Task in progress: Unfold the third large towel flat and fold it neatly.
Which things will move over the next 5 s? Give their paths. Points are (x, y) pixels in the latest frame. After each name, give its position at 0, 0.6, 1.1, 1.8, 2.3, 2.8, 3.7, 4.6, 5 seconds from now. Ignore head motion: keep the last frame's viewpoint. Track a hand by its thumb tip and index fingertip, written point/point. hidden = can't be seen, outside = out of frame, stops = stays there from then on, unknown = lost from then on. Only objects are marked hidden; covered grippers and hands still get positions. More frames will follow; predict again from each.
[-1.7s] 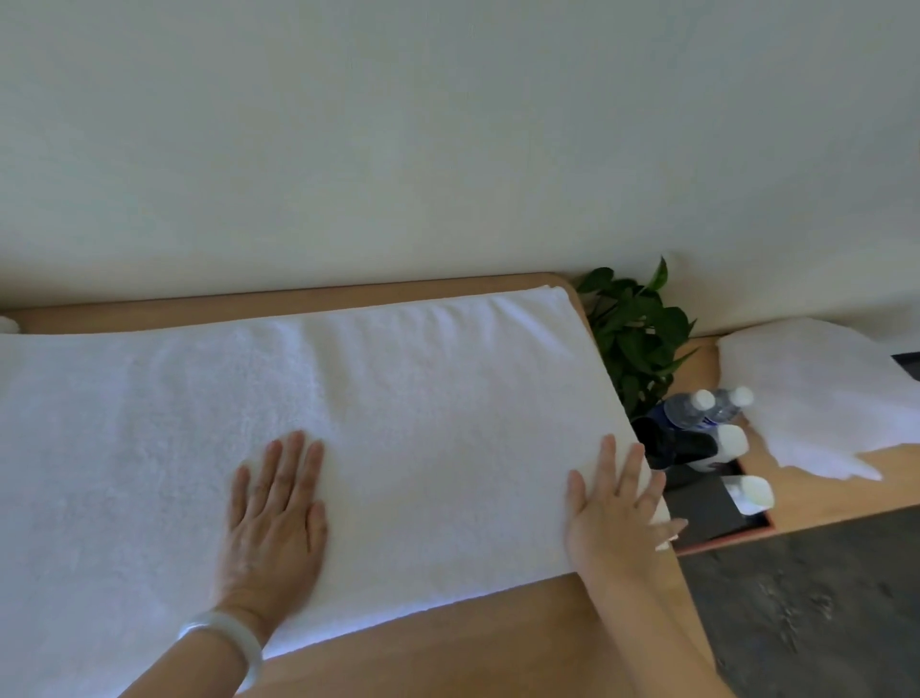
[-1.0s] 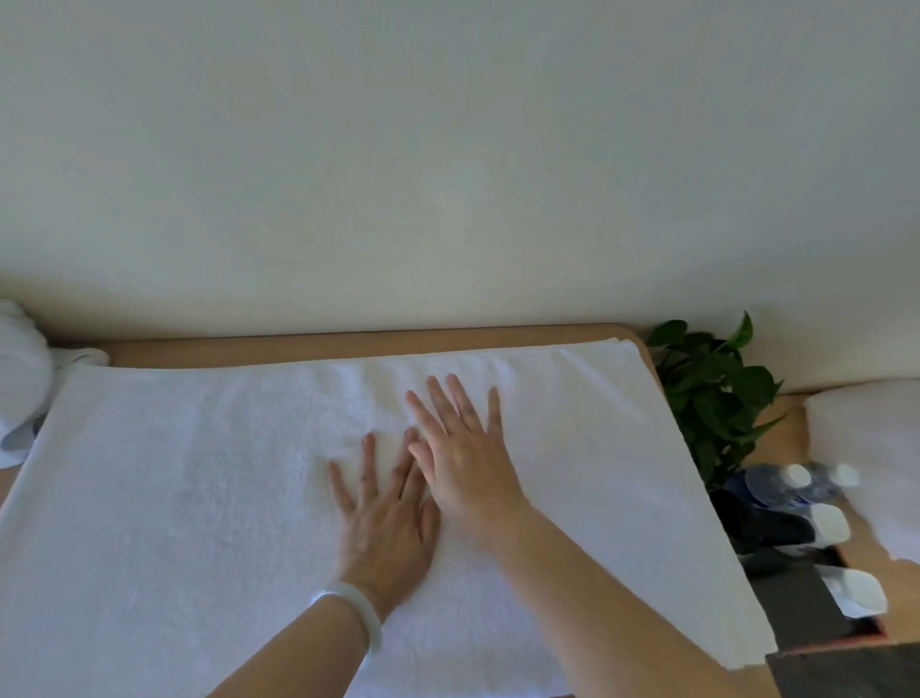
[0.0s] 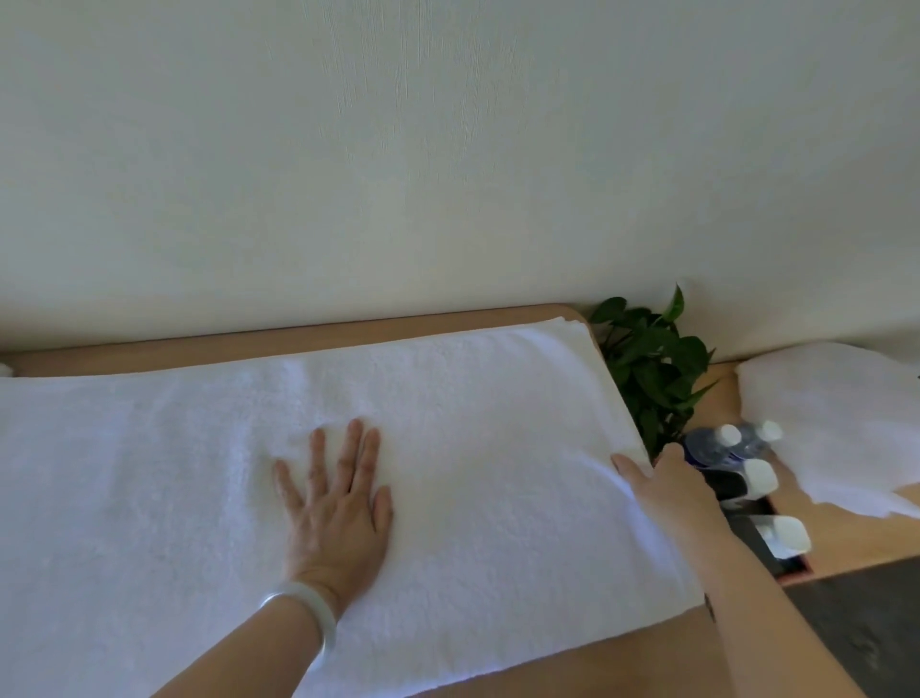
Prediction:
large plain white towel: (316, 518) (316, 522) (275, 528) (220, 552) (202, 548) (200, 556) (230, 544) (189, 552) (180, 561)
left hand: (380, 490)/(367, 436) (380, 488)/(367, 437) (381, 487)/(367, 438) (305, 571)/(286, 560) (275, 610)/(259, 582) (259, 611)/(233, 584) (263, 428)/(262, 389) (268, 487)/(210, 447) (279, 667)/(237, 638)
right hand: (617, 456)/(650, 466) (608, 502)/(617, 485) (556, 493)/(543, 465) (266, 414)/(318, 381) (229, 432)/(258, 407) (343, 421)/(367, 375) (400, 342)/(414, 330) (358, 498)/(384, 438) (379, 566)/(396, 505)

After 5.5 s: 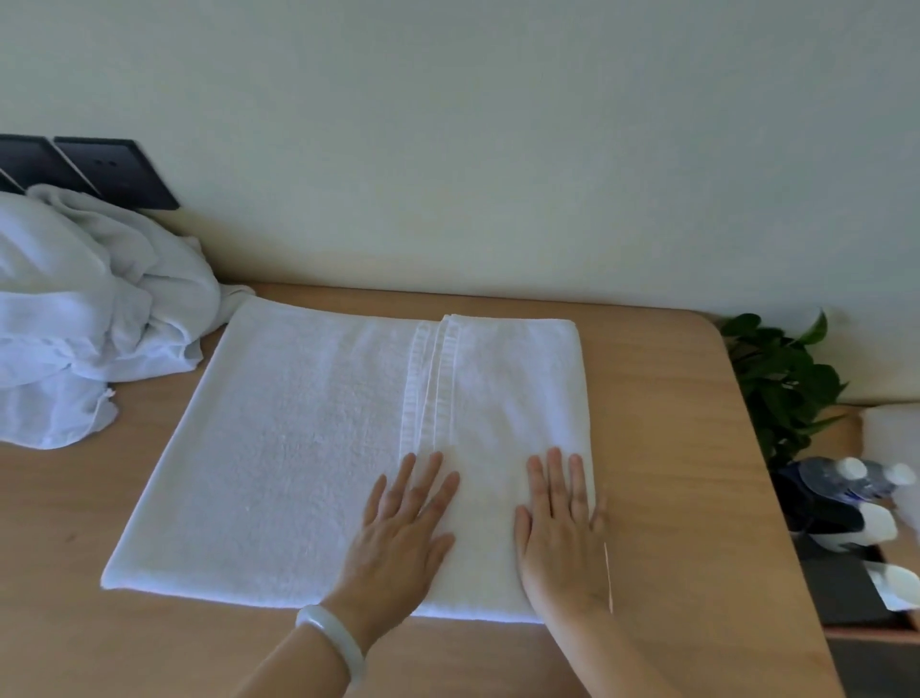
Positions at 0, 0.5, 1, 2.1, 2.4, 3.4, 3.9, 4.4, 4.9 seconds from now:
large plain white towel: (377, 461) (377, 461) (377, 461) (425, 447) (483, 469) (411, 526) (413, 530) (410, 516) (416, 510)
left hand: (448, 534)/(451, 474) (474, 470)/(470, 425) (345, 452)/(348, 408) (391, 444)/(407, 398) (508, 478)/(507, 423) (304, 427)/(311, 399) (297, 435)/(279, 428) (301, 395)/(297, 386) (278, 350)/(296, 354)
right hand: (525, 507)/(539, 469) (506, 431)/(526, 396) (435, 392)/(449, 352) (470, 457)/(469, 437) (591, 467)/(586, 469) (548, 450)/(553, 445) (562, 449)/(572, 451) (550, 406)/(550, 409) (548, 390)/(543, 408)

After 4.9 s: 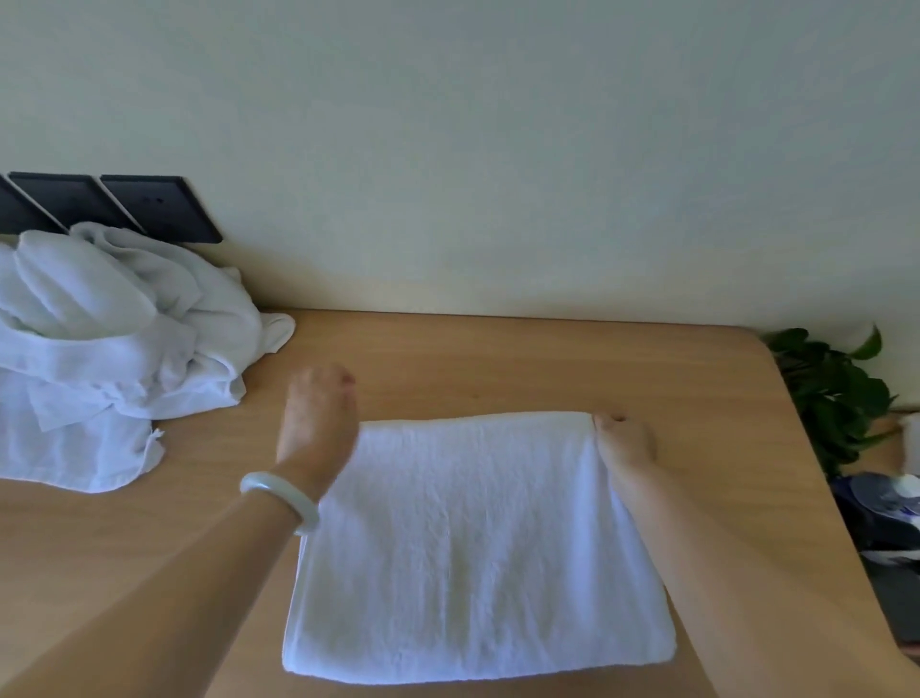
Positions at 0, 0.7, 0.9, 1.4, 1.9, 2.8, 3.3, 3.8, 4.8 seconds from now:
large plain white towel: (474, 544) (467, 524) (468, 530) (482, 541) (489, 536) (463, 481) (455, 482) stops
left hand: (335, 389)/(351, 391) (604, 516)/(606, 454) (608, 529)/(610, 467) (473, 497)/(471, 443) (304, 578)/(322, 581) (328, 545)/(297, 563) (303, 546)/(282, 521) (366, 531)/(357, 474) (422, 431)/(419, 388)
right hand: (602, 415)/(598, 435) (662, 559)/(639, 595) (653, 566)/(637, 620) (562, 482)/(572, 440) (350, 528)/(339, 475) (347, 458)/(346, 410) (337, 459)/(343, 410) (523, 503)/(529, 456) (518, 415)/(530, 380)

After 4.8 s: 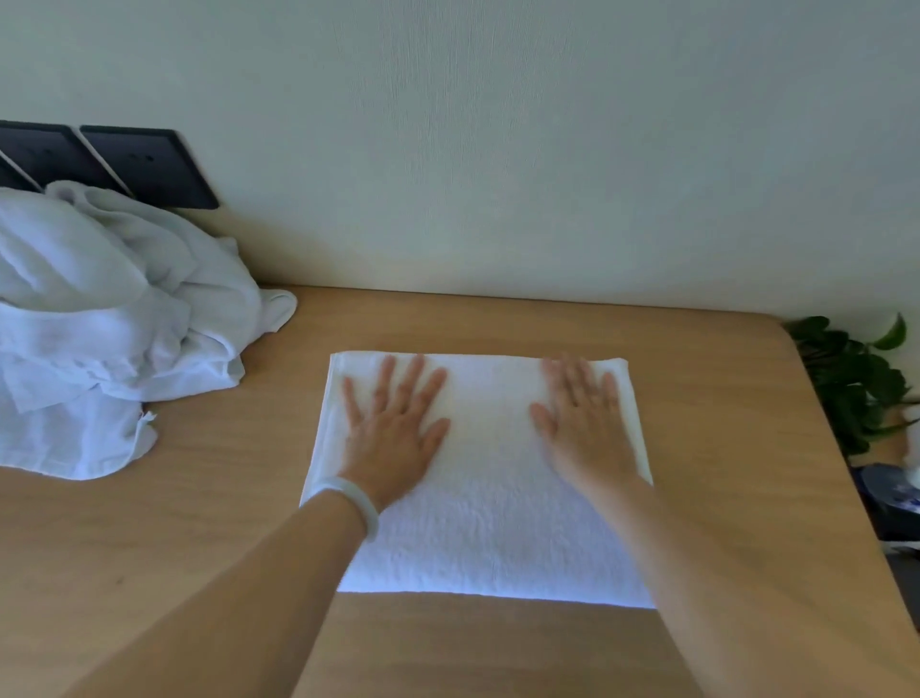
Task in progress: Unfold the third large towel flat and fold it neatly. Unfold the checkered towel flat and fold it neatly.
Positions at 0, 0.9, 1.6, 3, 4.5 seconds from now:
large plain white towel: (479, 472) (477, 476) (170, 508) outside outside
left hand: (438, 417)/(433, 372) (350, 431)/(309, 433) outside outside outside
right hand: (539, 402)/(549, 365) (604, 446)/(618, 457) (326, 366)/(338, 339) outside outside

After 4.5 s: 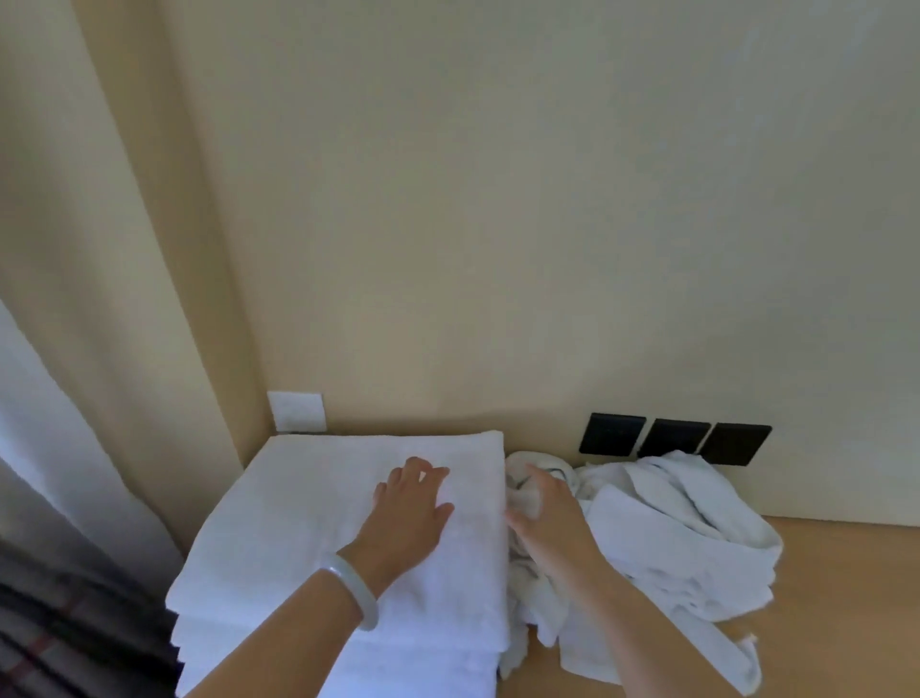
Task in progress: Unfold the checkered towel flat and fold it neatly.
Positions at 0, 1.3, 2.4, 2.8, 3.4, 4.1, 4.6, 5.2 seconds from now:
large plain white towel: (359, 535) (445, 456) (445, 456) (445, 456) (445, 456) (445, 456) (445, 456) hidden
white checkered towel: (676, 533) outside outside outside outside outside outside outside
left hand: (449, 494)/(445, 457) (820, 603)/(822, 581) (906, 617)/(889, 620) outside outside outside outside outside
right hand: (506, 505)/(527, 464) outside outside outside outside outside outside outside

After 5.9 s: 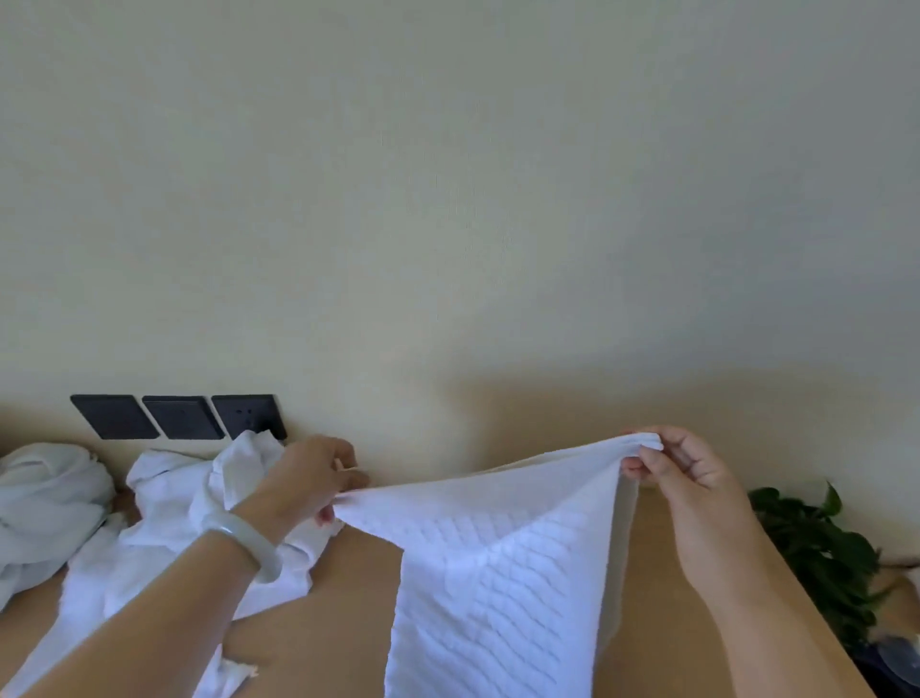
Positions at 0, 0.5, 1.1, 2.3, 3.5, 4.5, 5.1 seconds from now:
white checkered towel: (496, 583) (446, 433) (467, 437) (476, 616) (476, 686) (479, 695) (478, 650)
left hand: (354, 475)/(347, 482) (240, 277)/(266, 266) (211, 202)/(229, 219) outside outside outside/(373, 697) (368, 542)/(359, 555)
right hand: (646, 450)/(634, 438) (695, 310)/(694, 305) (789, 264)/(783, 244) outside outside (571, 680)/(571, 670) (561, 544)/(565, 563)

